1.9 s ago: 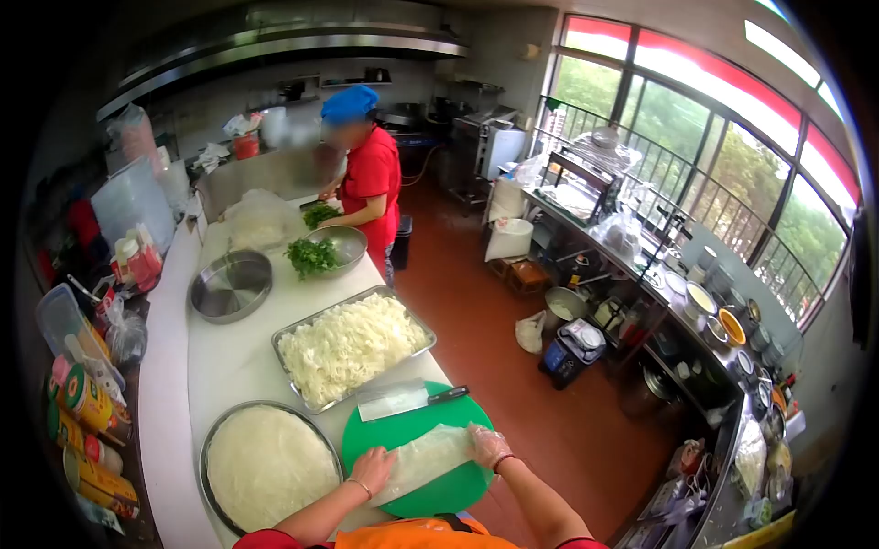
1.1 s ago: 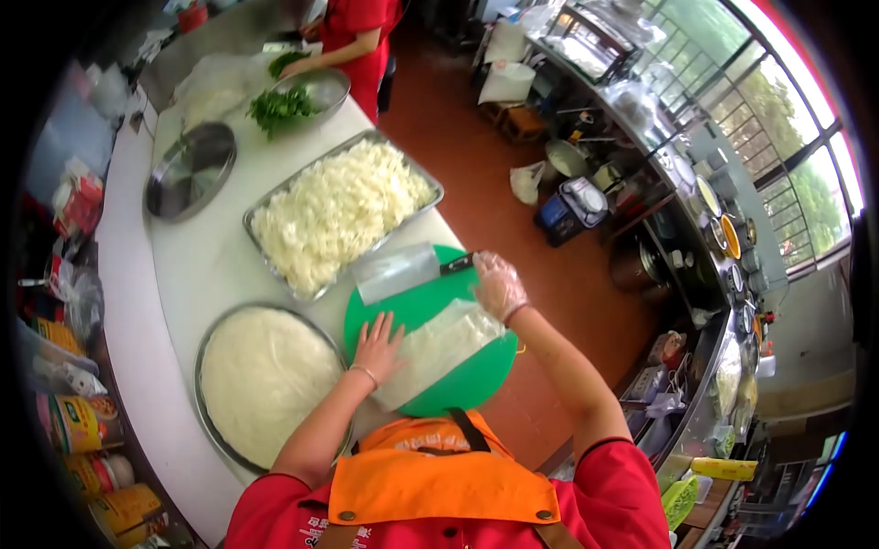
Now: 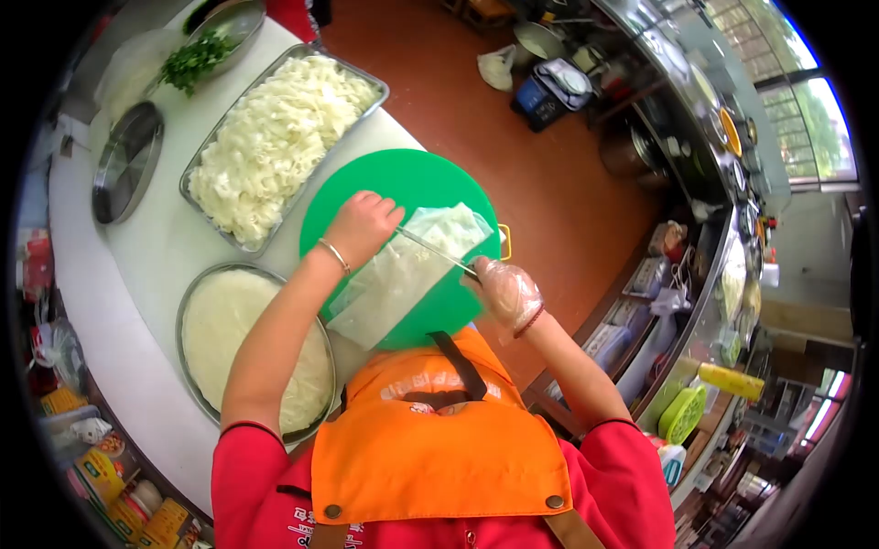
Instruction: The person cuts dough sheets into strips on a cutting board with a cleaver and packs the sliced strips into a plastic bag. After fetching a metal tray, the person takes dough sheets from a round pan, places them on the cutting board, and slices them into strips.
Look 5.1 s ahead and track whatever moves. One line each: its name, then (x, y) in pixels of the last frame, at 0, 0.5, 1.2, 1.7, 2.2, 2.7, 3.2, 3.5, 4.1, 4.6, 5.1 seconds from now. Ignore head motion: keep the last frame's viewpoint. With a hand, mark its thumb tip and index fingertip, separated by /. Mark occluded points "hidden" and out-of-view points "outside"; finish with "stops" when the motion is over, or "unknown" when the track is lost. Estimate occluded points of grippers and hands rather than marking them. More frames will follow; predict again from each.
cleaver with black handle: (434, 250) (490, 237) (472, 228) (458, 235) (449, 244) (439, 253) (430, 261) (423, 265) (415, 273) (413, 275) (402, 281)
left hand: (382, 223)/(397, 214) (456, 195)/(455, 197) (444, 200)/(440, 196) (428, 205)/(427, 201) (417, 216)/(417, 215) (403, 222)/(403, 222) (391, 232)/(389, 231) (387, 242)/(383, 239) (375, 252)/(372, 247) (366, 252)/(362, 247) (363, 266)/(355, 257)
right hand: (470, 278)/(479, 275) (524, 284)/(529, 270) (506, 268)/(519, 263) (487, 272)/(506, 270) (478, 285)/(497, 281) (469, 296)/(488, 290) (460, 300)/(477, 294) (453, 305)/(472, 299) (442, 310)/(459, 303) (437, 310)/(456, 304) (425, 320)/(443, 310)

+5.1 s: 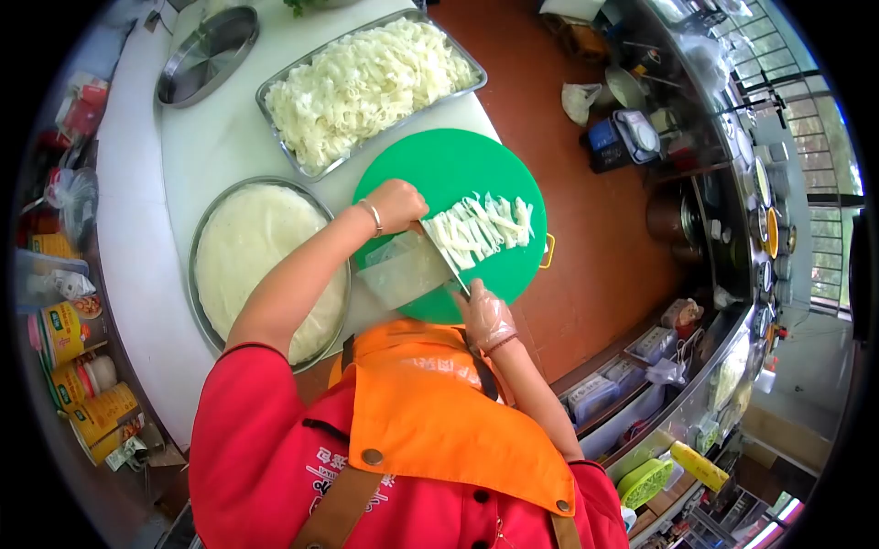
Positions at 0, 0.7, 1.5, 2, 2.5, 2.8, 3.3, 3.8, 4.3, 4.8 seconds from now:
cleaver with black handle: (442, 255) (440, 257) (427, 266) (416, 262) (417, 270) (403, 263) (405, 253) (458, 180) (442, 178) (442, 178)
bunch of sliced dough strips: (478, 229) (478, 229) (478, 229) (478, 229) (478, 229) (478, 229) (478, 229) (455, 236) (458, 241) (449, 249)
left hand: (413, 225)/(410, 214) (405, 219)/(399, 214) (392, 228)/(391, 227) (379, 229)/(376, 222) (380, 240)/(375, 231) (368, 236)/(364, 226) (378, 220)/(396, 195) (412, 259)/(404, 249) (419, 247)/(418, 247) (443, 224)/(447, 224)
right hand: (456, 295)/(475, 292) (460, 306)/(470, 296) (447, 314)/(463, 311) (443, 311)/(459, 307) (443, 323)/(459, 318) (432, 312)/(449, 310) (438, 311)/(453, 302) (514, 224)/(526, 218) (517, 209)/(534, 213) (444, 239)/(450, 230)

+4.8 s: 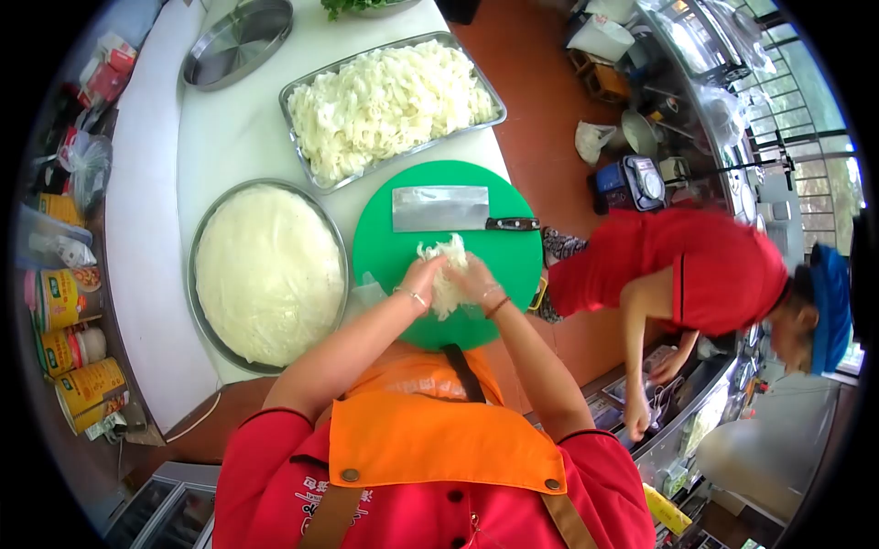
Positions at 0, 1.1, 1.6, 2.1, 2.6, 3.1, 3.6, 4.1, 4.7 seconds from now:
cleaver with black handle: (450, 210) (450, 210) (450, 210) (450, 210) (450, 210) (450, 209) (453, 235) (441, 261) (434, 270)
folded translucent dough sheet: (368, 291) (368, 291) (368, 291) (381, 307) (389, 311) (434, 272) (434, 273) (438, 280) (437, 273)
bunch of sliced dough strips: (445, 274) (463, 82) hidden hidden hidden hidden hidden hidden hidden
left hand: (444, 256)/(448, 255) (451, 76)/(438, 79) (410, 152)/(411, 150) (372, 294)/(368, 275) (386, 309)/(381, 301) (403, 263)/(406, 249) (418, 295)/(429, 281) stops
right hand: (443, 269)/(450, 261) (464, 91)/(473, 74) (493, 103)/(495, 94) (404, 315)/(408, 301) (396, 321)/(403, 310) (500, 224)/(500, 204) (486, 273)/(492, 270) (467, 298)/(480, 298) (464, 308)/(473, 305)

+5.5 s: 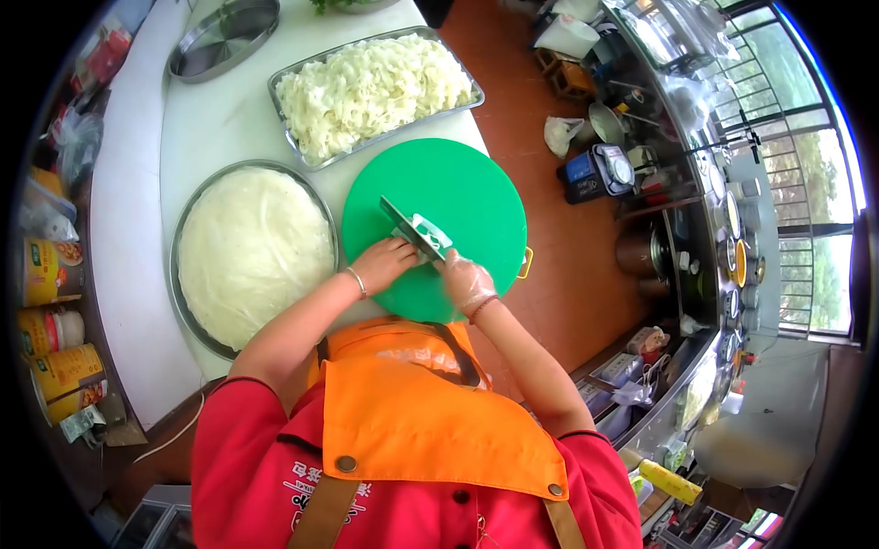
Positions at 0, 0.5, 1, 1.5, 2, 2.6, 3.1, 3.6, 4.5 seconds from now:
cleaver with black handle: (412, 231) (418, 229) (453, 256) (383, 151) (425, 219) (433, 235) (444, 240) (444, 240) hidden
left hand: (400, 268)/(414, 259) (399, 266)/(409, 259) (434, 253)/(415, 214) (358, 123)/(356, 99) (332, 110)/(331, 94) (482, 172)/(518, 137) (617, 373)/(625, 355) (652, 363)/(648, 357) (648, 169)/(645, 159)
right hand: (439, 265)/(452, 265) (438, 265)/(449, 266) (459, 283)/(462, 293) (387, 180)/(396, 180) (462, 255)/(463, 227) (477, 277)/(480, 271) (638, 324)/(651, 317) (667, 314)/(663, 305) (620, 283)/(619, 287)

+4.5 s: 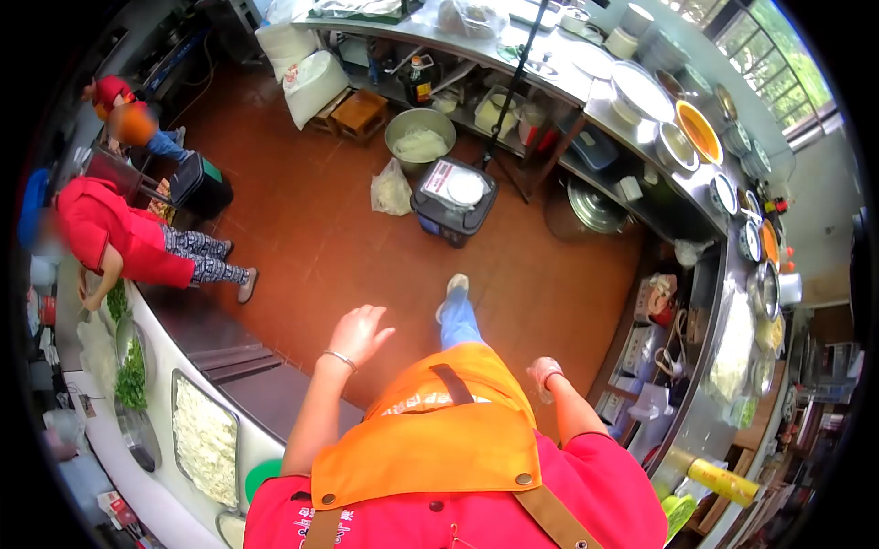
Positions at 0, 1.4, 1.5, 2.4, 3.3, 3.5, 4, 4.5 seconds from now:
clear plastic bag of food: (471, 16) (471, 16) (471, 16) (471, 16) (462, 10) (464, 14) outside outside
black tripod stand: (515, 80) (515, 80) (515, 80) (537, 58) (566, 34) stops
left hand: (391, 333)/(382, 313) (349, 265)/(350, 268) (343, 253)/(345, 257) (317, 196)/(319, 200) (323, 171)/(324, 173) (347, 109)/(348, 113) outside outside
right hand: (529, 374)/(534, 372) (525, 114)/(525, 117) (530, 86)/(530, 89) (493, 54)/(498, 59) outside outside outside outside

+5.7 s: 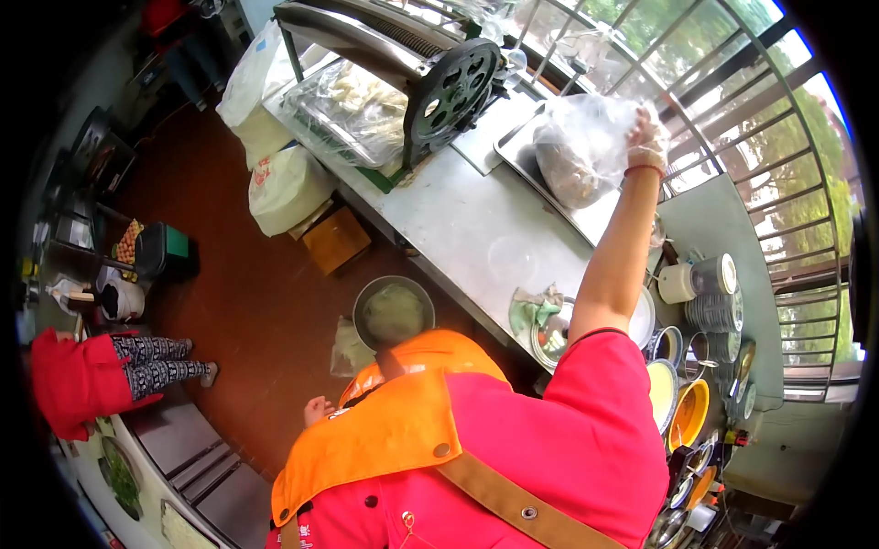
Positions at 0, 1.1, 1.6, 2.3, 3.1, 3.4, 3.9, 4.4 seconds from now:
clear plastic bag of food: (584, 151) (618, 224) (643, 276) (644, 285) (646, 294) (646, 294) (646, 294) hidden
left hand: (322, 396)/(325, 396) (316, 402)/(319, 402) (317, 384)/(318, 384) (332, 433)/(338, 433) (315, 478)/(318, 477) (300, 460)/(302, 459) (310, 459)/(312, 457) (340, 486)/(341, 485)
right hand: (640, 104)/(638, 108) (783, 131)/(778, 137) (770, 228)/(769, 237) (573, 136)/(582, 135) (324, 382)/(335, 375) (401, 364)/(401, 358) (436, 357)/(436, 353) (394, 335)/(394, 331)

